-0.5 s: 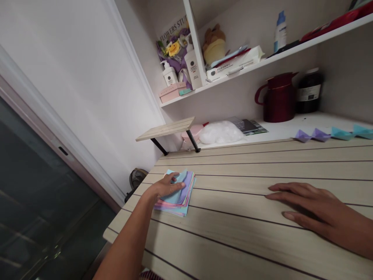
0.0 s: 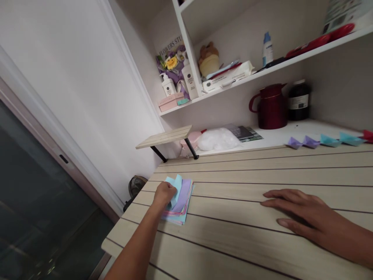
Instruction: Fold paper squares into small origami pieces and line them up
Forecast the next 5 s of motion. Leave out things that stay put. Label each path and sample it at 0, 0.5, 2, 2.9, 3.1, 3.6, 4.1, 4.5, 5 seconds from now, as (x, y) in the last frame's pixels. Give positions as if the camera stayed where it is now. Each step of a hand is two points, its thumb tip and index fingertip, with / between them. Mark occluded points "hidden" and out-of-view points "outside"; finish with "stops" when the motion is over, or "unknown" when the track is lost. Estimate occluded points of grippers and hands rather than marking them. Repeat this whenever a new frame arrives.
light blue paper square: (174, 189) (240, 184) (271, 185) (291, 206) (289, 205) (287, 183) (288, 199) (284, 202) (282, 203)
left hand: (177, 187)/(174, 186) (232, 176)/(229, 182) (257, 192)/(254, 179) (267, 192)/(255, 181) (265, 191)/(261, 197) (243, 180)/(246, 183) (276, 212)/(293, 219) (271, 212)/(291, 217) (265, 214)/(294, 221)
right hand: (279, 222)/(263, 205) (293, 202)/(280, 168) (303, 190)/(296, 163) (303, 185)/(319, 196) (307, 184)/(321, 193) (313, 195)/(317, 199) (328, 210)/(302, 210) (312, 207)/(304, 206) (294, 199)/(296, 196)

